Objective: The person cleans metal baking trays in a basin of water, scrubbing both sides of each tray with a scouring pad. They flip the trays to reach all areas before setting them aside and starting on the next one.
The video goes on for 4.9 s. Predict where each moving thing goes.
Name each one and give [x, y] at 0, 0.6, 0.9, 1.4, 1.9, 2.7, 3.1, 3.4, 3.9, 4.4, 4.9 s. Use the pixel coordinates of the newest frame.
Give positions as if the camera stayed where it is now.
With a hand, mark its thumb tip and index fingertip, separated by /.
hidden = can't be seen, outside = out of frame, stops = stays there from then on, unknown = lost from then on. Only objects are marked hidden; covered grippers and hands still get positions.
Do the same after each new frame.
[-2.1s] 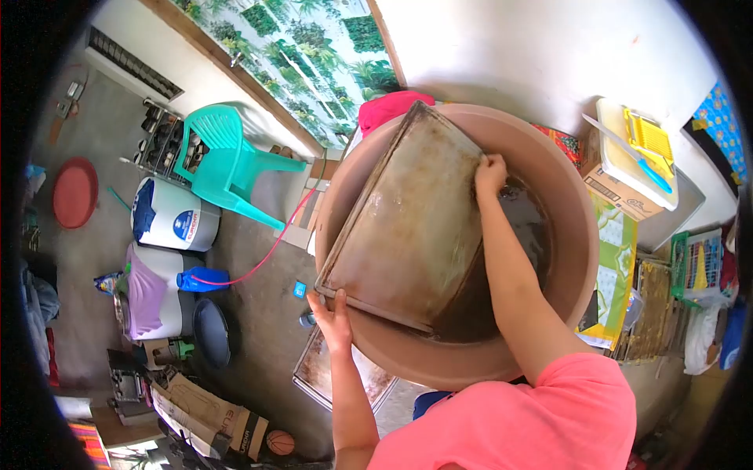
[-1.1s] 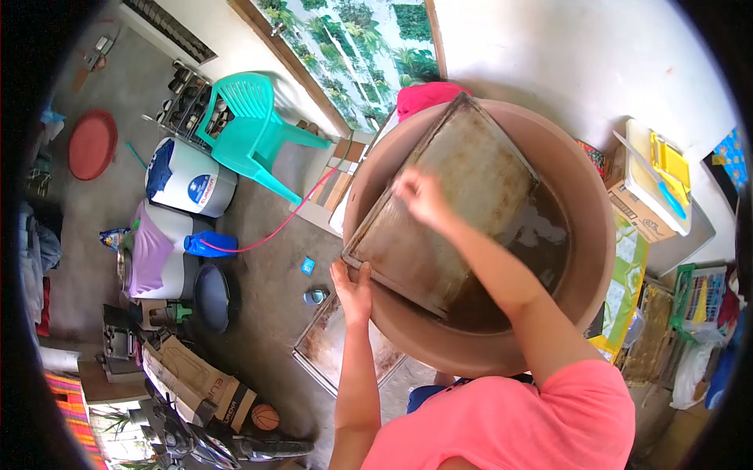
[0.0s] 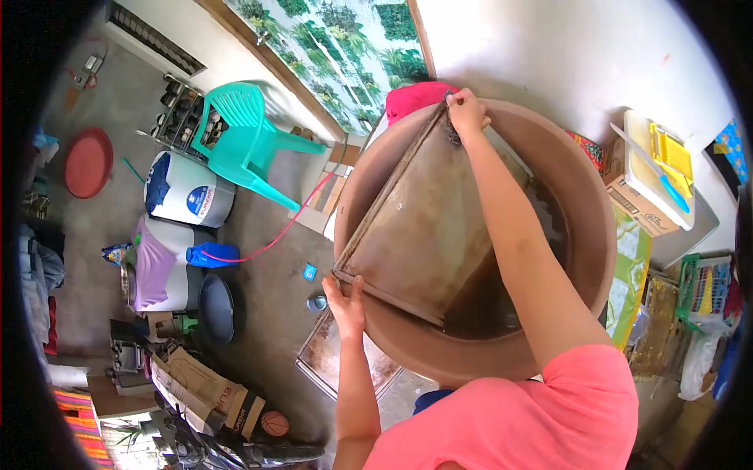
metal baking tray: [431, 220] [430, 218] [432, 218] [431, 221] [431, 216] [432, 219] [442, 211] [434, 222] [436, 216] [444, 212] [449, 211]
steel wool scouring pad: [453, 134] [428, 182] [450, 102] hidden hidden hidden hidden hidden hidden hidden hidden
right hand: [445, 99]/[450, 103] [420, 140]/[424, 141] [454, 95]/[456, 96] [426, 107]/[422, 101] [404, 115]/[405, 98] [418, 120]/[424, 117] [335, 261]/[342, 250] [424, 115]/[426, 115] [404, 160]/[404, 155] [344, 264]/[334, 255] [378, 260]/[369, 233]

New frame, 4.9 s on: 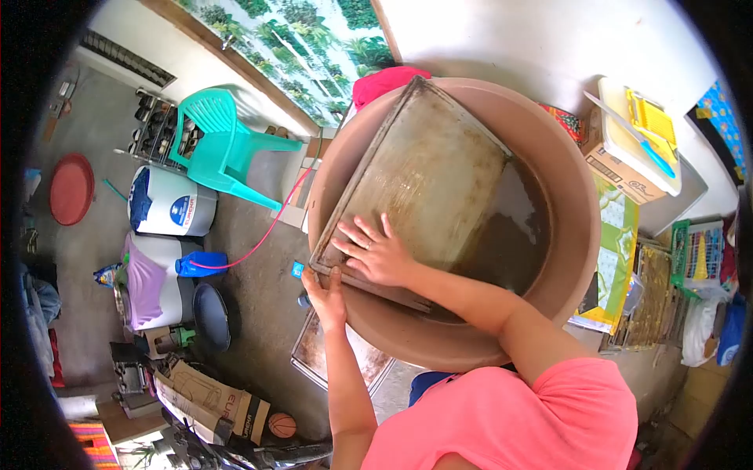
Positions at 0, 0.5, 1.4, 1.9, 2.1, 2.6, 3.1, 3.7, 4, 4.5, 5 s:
metal baking tray: [421, 194] [406, 193] [405, 187] [401, 190] [398, 194] [402, 197] [398, 202] [421, 191] [466, 192] [535, 169] [469, 230]
left hand: [334, 269]/[319, 266] [331, 267]/[318, 269] [332, 268]/[318, 268] [326, 267]/[319, 267] [323, 262]/[316, 263] [336, 267]/[317, 259] [339, 266]/[318, 257] [374, 155]/[354, 159] [374, 192]/[348, 203] [432, 250]/[419, 227] [425, 280]/[403, 226]
right hand: [353, 250]/[340, 223] [461, 191]/[478, 176] [303, 222]/[299, 183] [333, 263]/[320, 237] [350, 175]/[345, 147] [306, 219]/[287, 197] [417, 94]/[417, 72] [428, 164]/[446, 141] [418, 41]/[435, 9] [301, 28]/[354, 59] [384, 87]/[377, 87]

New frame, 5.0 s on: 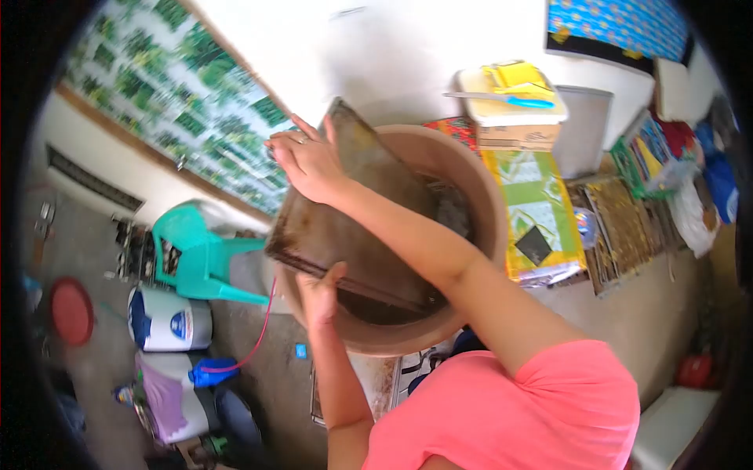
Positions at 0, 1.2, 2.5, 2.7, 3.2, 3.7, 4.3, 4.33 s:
metal baking tray: [351, 221] [341, 245] [343, 280] [356, 276] [354, 275] [350, 260] stops
left hand: [346, 270]/[319, 240] [266, 263]/[255, 261] [299, 321]/[292, 322] [303, 321]/[291, 321] [298, 317]/[288, 310] [298, 305]/[285, 305] stops
right hand: [266, 163]/[268, 164] [234, 197]/[236, 191] [347, 208]/[343, 197] [383, 216]/[376, 205] [359, 334]/[342, 315] [334, 278]/[333, 255] [322, 286]/[318, 271] [326, 298]/[319, 282]

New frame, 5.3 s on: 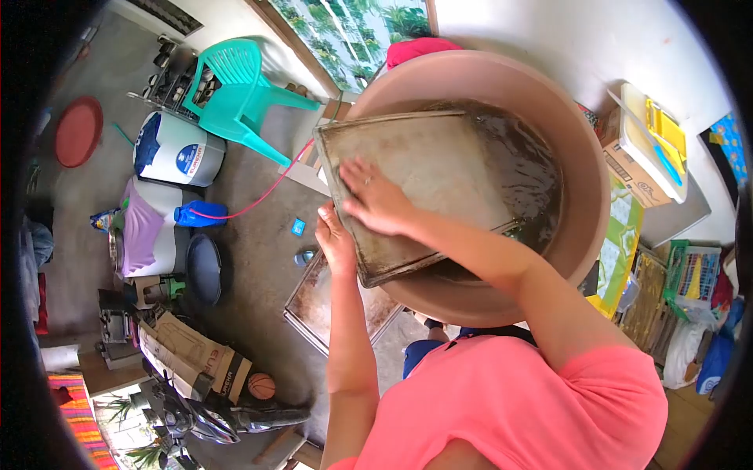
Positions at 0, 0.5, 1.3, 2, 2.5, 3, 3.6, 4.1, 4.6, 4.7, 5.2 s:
metal baking tray: [414, 192] [417, 193] [423, 195] [418, 206] [418, 210] [418, 197] [424, 187] [414, 200] [427, 200] [430, 201] [464, 200]
steel wool scouring pad: hidden hidden hidden hidden [366, 238] hidden hidden hidden [359, 222] [404, 210] hidden
left hand: [323, 206]/[336, 202] [350, 217]/[336, 210] [357, 217]/[343, 214] [359, 218]/[335, 200] [357, 216]/[339, 198] [356, 207]/[342, 193] [361, 214]/[346, 197] [347, 210]/[348, 204] [355, 210]/[357, 201] [366, 218]/[362, 203] [367, 190]/[366, 173]
right hand: [346, 206]/[346, 172] [314, 177]/[320, 151] [457, 126]/[461, 110] [516, 200]/[539, 200] [361, 260]/[381, 226] [470, 213]/[500, 203] [479, 122]/[489, 115] [481, 198]/[505, 191] [360, 241]/[372, 210] [401, 226]/[416, 200] [531, 193]/[532, 180]

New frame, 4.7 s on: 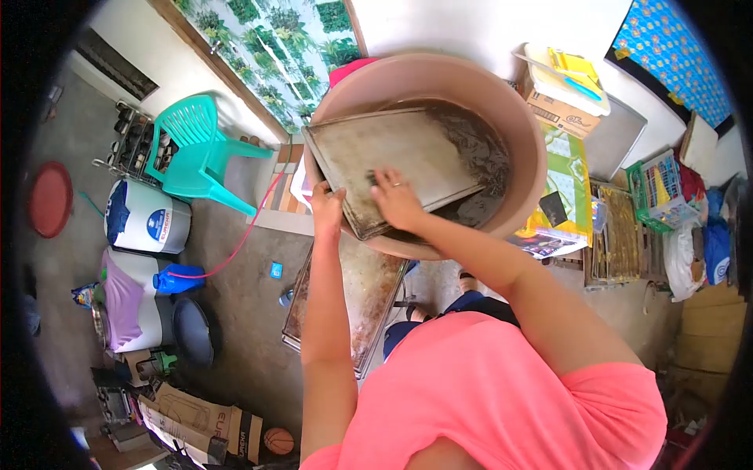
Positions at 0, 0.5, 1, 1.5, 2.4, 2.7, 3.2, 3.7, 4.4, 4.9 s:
metal baking tray: [392, 164] [416, 142] [426, 77] [391, 145] [371, 191] [350, 195] [349, 182] [342, 171] stops
steel wool scouring pad: [373, 179] hidden hidden hidden hidden hidden [446, 205] [409, 184] [387, 234] [383, 235]
left hand: [342, 190]/[337, 182] [342, 142]/[338, 135] [330, 51]/[319, 40] [274, 202]/[274, 199] [316, 260]/[284, 289] [336, 236]/[308, 254] [324, 221]/[293, 239] [322, 206]/[291, 227] [322, 206]/[296, 226] [323, 205]/[297, 224]
right hand: [374, 191]/[380, 170] [473, 146]/[471, 138] [469, 120]/[465, 122] [471, 115]/[464, 118] [448, 153]/[447, 156] [434, 171]/[435, 170] [423, 203]/[432, 209] [406, 185]/[399, 163] [394, 236]/[386, 234] [386, 231]/[385, 230]

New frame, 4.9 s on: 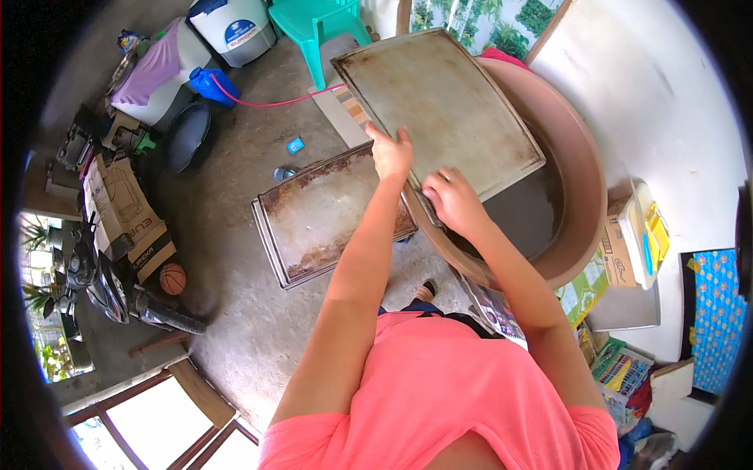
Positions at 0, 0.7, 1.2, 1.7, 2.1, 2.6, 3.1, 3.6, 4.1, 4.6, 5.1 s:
steel wool scouring pad: [429, 197] hidden hidden hidden [439, 222] [459, 207] [478, 193] [495, 181] [481, 174] [475, 201] [511, 193]
left hand: [401, 129]/[365, 123] [404, 129]/[368, 124] [403, 129]/[366, 124] [404, 130]/[367, 125] [406, 130]/[369, 125] [406, 129]/[369, 124] [405, 127]/[370, 122] [407, 130]/[370, 125] [407, 128]/[371, 124] [412, 127]/[381, 124] [412, 128]/[379, 127]
right hand: [434, 197]/[435, 195] [434, 195]/[431, 190] [434, 197]/[432, 193] [455, 213]/[452, 211] [453, 219]/[448, 216] [477, 185]/[477, 185] [450, 203]/[452, 205] [491, 176]/[489, 173] [478, 183]/[475, 156] [472, 205]/[474, 192] [502, 189]/[518, 181]

